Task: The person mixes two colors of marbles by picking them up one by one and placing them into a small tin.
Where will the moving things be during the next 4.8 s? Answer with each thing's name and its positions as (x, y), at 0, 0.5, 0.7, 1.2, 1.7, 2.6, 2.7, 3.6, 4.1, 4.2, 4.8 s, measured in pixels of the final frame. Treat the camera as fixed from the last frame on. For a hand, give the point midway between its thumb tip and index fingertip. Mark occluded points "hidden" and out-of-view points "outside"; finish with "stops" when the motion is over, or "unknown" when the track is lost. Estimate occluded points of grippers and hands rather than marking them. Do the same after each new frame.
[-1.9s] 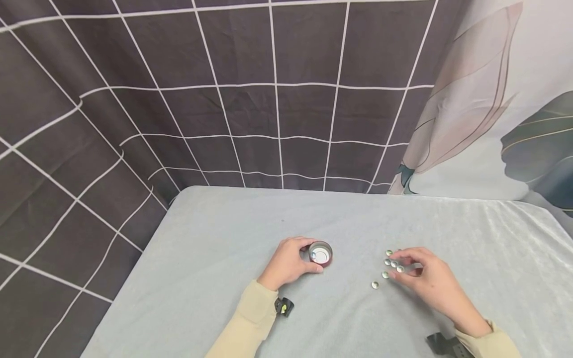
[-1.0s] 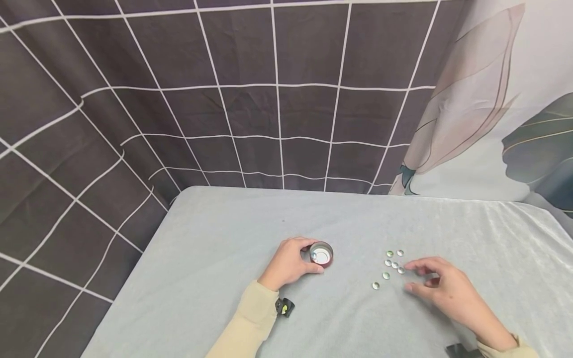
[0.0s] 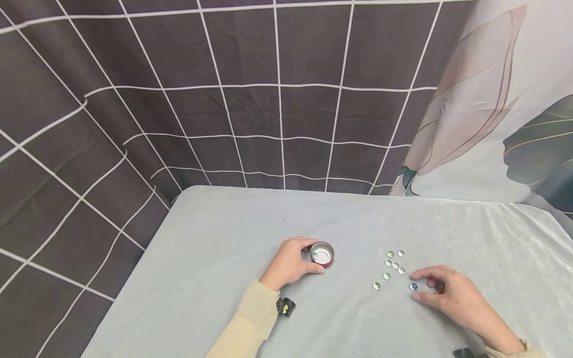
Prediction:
blue glass marble: (414, 286) (414, 286) (414, 286) (414, 286) (413, 286) (413, 286) (414, 286) (415, 282) (411, 276) (410, 274) (403, 267)
right hand: (418, 289) (417, 288) (417, 288) (418, 289) (418, 290) (419, 290) (418, 289) (419, 286) (416, 280) (415, 279) (406, 271)

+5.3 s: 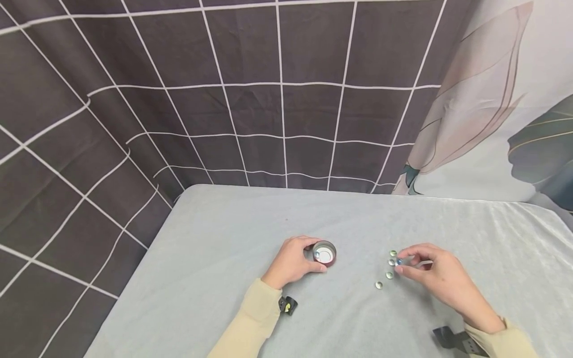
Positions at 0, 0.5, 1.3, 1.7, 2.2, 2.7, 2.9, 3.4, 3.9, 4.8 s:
blue glass marble: (398, 263) (392, 259) (389, 256) (385, 255) (380, 252) (376, 250) (375, 250) (370, 249) (363, 249) (347, 251)
right hand: (401, 265) (395, 262) (390, 260) (387, 259) (381, 256) (377, 254) (377, 254) (372, 253) (366, 253) (350, 256)

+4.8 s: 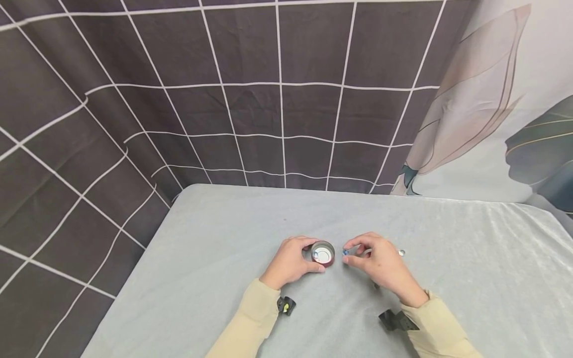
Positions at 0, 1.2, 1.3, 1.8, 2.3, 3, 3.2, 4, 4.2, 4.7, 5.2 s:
blue glass marble: (346, 252) (332, 252) (331, 252) (326, 254) (325, 255) (322, 261) stops
right hand: (348, 256) (335, 256) (334, 256) (330, 258) (330, 259) (330, 258) (331, 258) (340, 258) (345, 258) (357, 259) (369, 262)

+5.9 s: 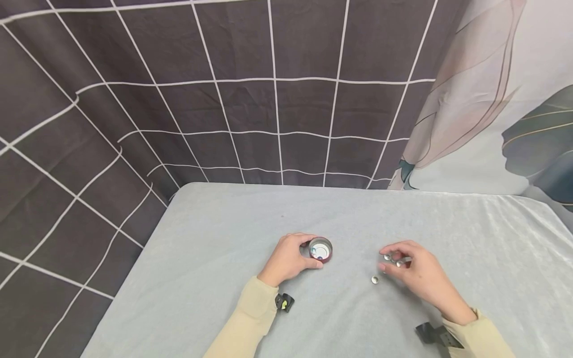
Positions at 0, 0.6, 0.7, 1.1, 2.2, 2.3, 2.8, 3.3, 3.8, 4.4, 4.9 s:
right hand: (384, 261) (395, 265) (397, 265) (402, 266) stops

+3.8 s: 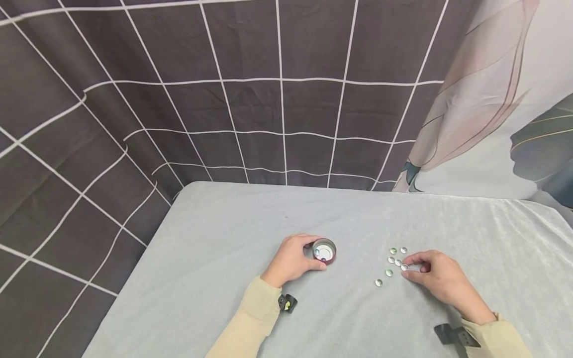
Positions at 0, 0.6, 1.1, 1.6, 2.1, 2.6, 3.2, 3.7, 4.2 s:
clear glass marble: (404, 267) (405, 266) (405, 266) (405, 264) (403, 261) (400, 259) (390, 256) (379, 254) (371, 253)
right hand: (409, 271) (409, 271) (410, 270) (411, 268) (408, 265) (403, 262) (394, 260) (383, 257) (375, 258)

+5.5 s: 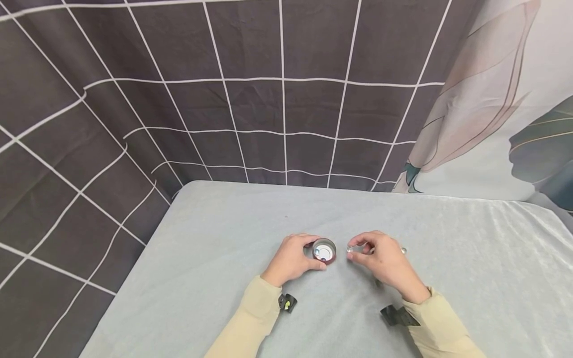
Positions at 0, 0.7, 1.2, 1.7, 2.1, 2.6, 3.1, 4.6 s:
clear glass marble: (349, 251) (339, 251) (336, 249) (331, 249) (328, 250) (326, 249) hidden hidden
right hand: (354, 253) (343, 254) (340, 253) (335, 252) (332, 253) (331, 252) (332, 253) (346, 256)

